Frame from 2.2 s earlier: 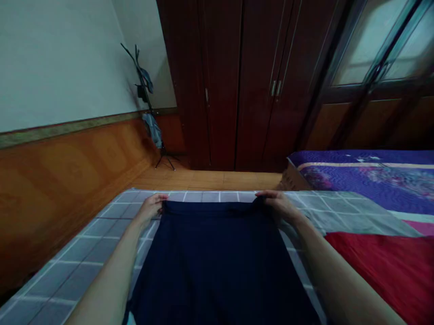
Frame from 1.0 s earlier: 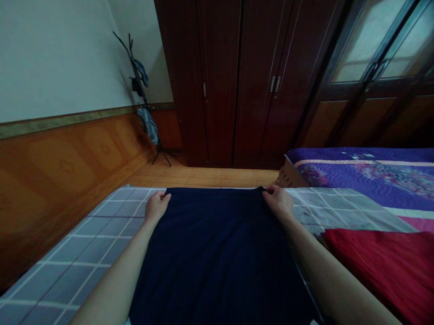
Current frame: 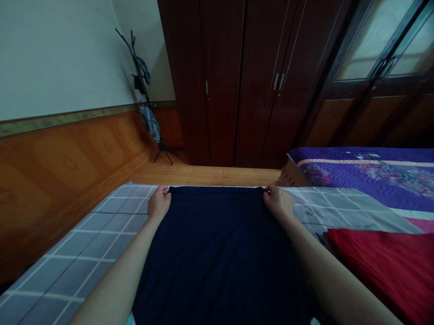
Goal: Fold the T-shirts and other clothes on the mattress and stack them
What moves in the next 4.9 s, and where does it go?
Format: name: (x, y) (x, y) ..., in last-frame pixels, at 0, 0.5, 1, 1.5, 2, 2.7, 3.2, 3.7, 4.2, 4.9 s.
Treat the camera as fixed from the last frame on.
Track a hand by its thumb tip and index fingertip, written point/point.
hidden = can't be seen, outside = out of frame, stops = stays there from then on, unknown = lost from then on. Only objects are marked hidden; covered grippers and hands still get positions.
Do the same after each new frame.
navy polo shirt with light blue and white trim: (220, 260) (221, 260) (220, 260) (222, 260) (223, 269) (214, 294) (207, 302) outside (209, 324) (206, 301)
left hand: (169, 192)/(168, 187) (198, 206)/(199, 194) (203, 210)/(205, 196) (194, 205)/(194, 193) (205, 225)/(197, 207) (168, 233)/(167, 213) (170, 237)/(171, 218) (170, 237)/(170, 218) (170, 238)/(172, 221) (170, 237)/(169, 235)
right hand: (267, 192)/(266, 191) (235, 206)/(235, 197) (229, 211)/(229, 194) (236, 206)/(239, 191) (236, 205)/(240, 191) (210, 215)/(215, 197) (191, 228)/(200, 210) (208, 292)/(219, 252) (283, 314)/(289, 274) (215, 209)/(227, 199)

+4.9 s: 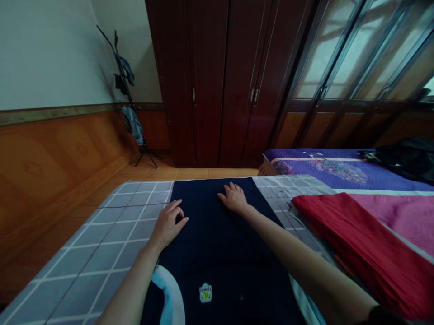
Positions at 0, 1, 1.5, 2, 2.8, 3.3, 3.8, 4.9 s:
navy polo shirt with light blue and white trim: (220, 257) (226, 266) (233, 273) (240, 279) (240, 262) (241, 279) (244, 294) (242, 286)
left hand: (186, 217)/(184, 217) (194, 228)/(196, 215) (235, 323)/(239, 283) outside outside outside outside unknown
right hand: (219, 194)/(226, 187) (278, 250)/(271, 230) (310, 295)/(291, 267) outside (308, 292)/(304, 296) outside outside (357, 295)/(360, 302)

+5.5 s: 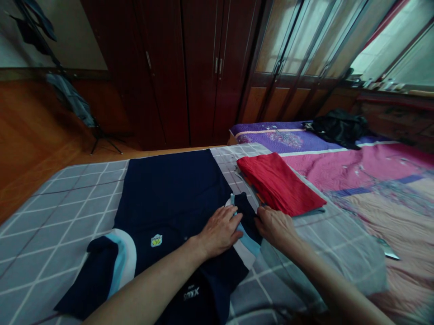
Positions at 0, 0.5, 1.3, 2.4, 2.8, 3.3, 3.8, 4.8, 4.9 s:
navy polo shirt with light blue and white trim: (178, 226) (175, 225) (173, 226) (174, 223) (175, 222) (176, 215) (181, 213) (178, 198) (179, 198)
left hand: (242, 234)/(243, 216) (245, 237)/(247, 217) (222, 206)/(223, 191) (218, 202)/(226, 193) (242, 233)/(238, 206) (240, 241)/(232, 197) (151, 205)/(152, 186) (72, 282)/(68, 279) (83, 271)/(79, 267)
right hand: (258, 217)/(260, 218) (262, 219)/(262, 211) (252, 247)/(240, 233) (258, 250)/(249, 248) (250, 248)/(242, 242) (229, 242)/(229, 207) (209, 238)/(197, 207) (140, 290)/(114, 268) (141, 290)/(114, 268)

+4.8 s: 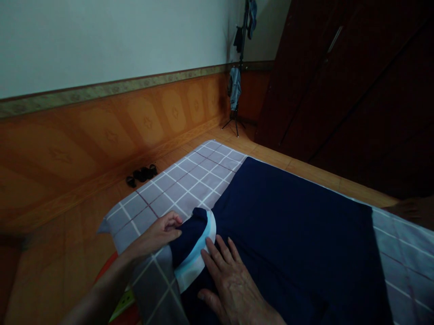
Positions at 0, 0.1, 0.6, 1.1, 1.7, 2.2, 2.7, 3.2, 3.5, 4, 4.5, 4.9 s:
navy polo shirt with light blue and white trim: (278, 251) (278, 251) (284, 254) (285, 258) (285, 259) (285, 259) (285, 258) (285, 258) (284, 260) (282, 257) (275, 264) (271, 268)
left hand: (182, 232)/(182, 226) (188, 231)/(188, 223) (192, 232)/(190, 231) (201, 250)/(211, 254) (181, 269)/(203, 257) (175, 269)/(193, 259) (187, 262)/(196, 256) (172, 264)/(185, 263) (190, 248)/(203, 249) (224, 245)/(235, 222) (228, 239)/(234, 214) (225, 238)/(233, 215)
right hand: (202, 296)/(199, 251) (202, 296)/(199, 251) (202, 293)/(198, 251) (224, 255)/(224, 231) (223, 256)/(221, 233) (221, 271)/(213, 243) (209, 291)/(203, 263) (219, 279)/(214, 273) (215, 288)/(209, 279) (222, 280)/(216, 284) (219, 284)/(221, 289) (277, 223)/(285, 205)

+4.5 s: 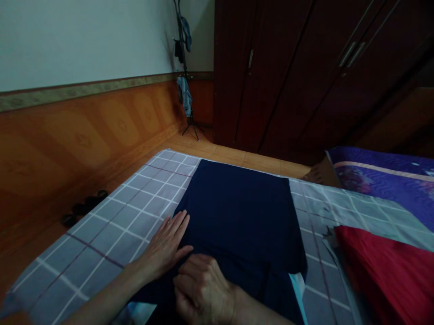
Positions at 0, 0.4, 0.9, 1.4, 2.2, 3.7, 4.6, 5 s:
navy polo shirt with light blue and white trim: (231, 248) (230, 254) (228, 261) (226, 265) (226, 265) (228, 269) (235, 214) (235, 216)
left hand: (190, 243)/(192, 217) (187, 244)/(191, 219) (188, 244)/(190, 218) outside outside/(180, 322) (149, 294)/(169, 306) (202, 186)/(205, 182) (202, 181)/(204, 176)
right hand: (181, 294)/(183, 298) (221, 213)/(227, 195) (262, 198)/(275, 187) outside outside unknown

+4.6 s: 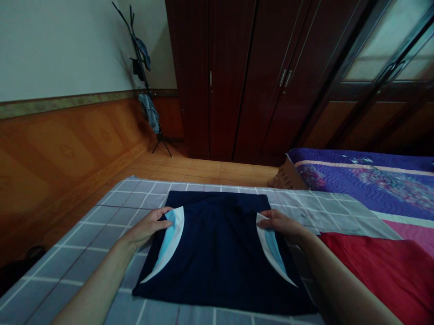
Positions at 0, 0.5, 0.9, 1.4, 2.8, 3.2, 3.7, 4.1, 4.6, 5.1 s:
left hand: (175, 224)/(178, 215) (176, 215)/(177, 207) (185, 219)/(191, 212) (207, 198)/(207, 197) (207, 196)/(205, 191) (213, 204)/(208, 199) (209, 207)/(214, 199) (209, 211)/(218, 208) (207, 203)/(219, 205) (217, 211)/(216, 207)
right hand: (258, 226)/(259, 227) (252, 217)/(259, 224) (263, 220)/(260, 218) (215, 222)/(219, 208) (241, 207)/(236, 198) (240, 209)/(237, 197) (236, 214)/(228, 206) (234, 213)/(231, 211) (234, 212)/(229, 213) (232, 214)/(228, 216)

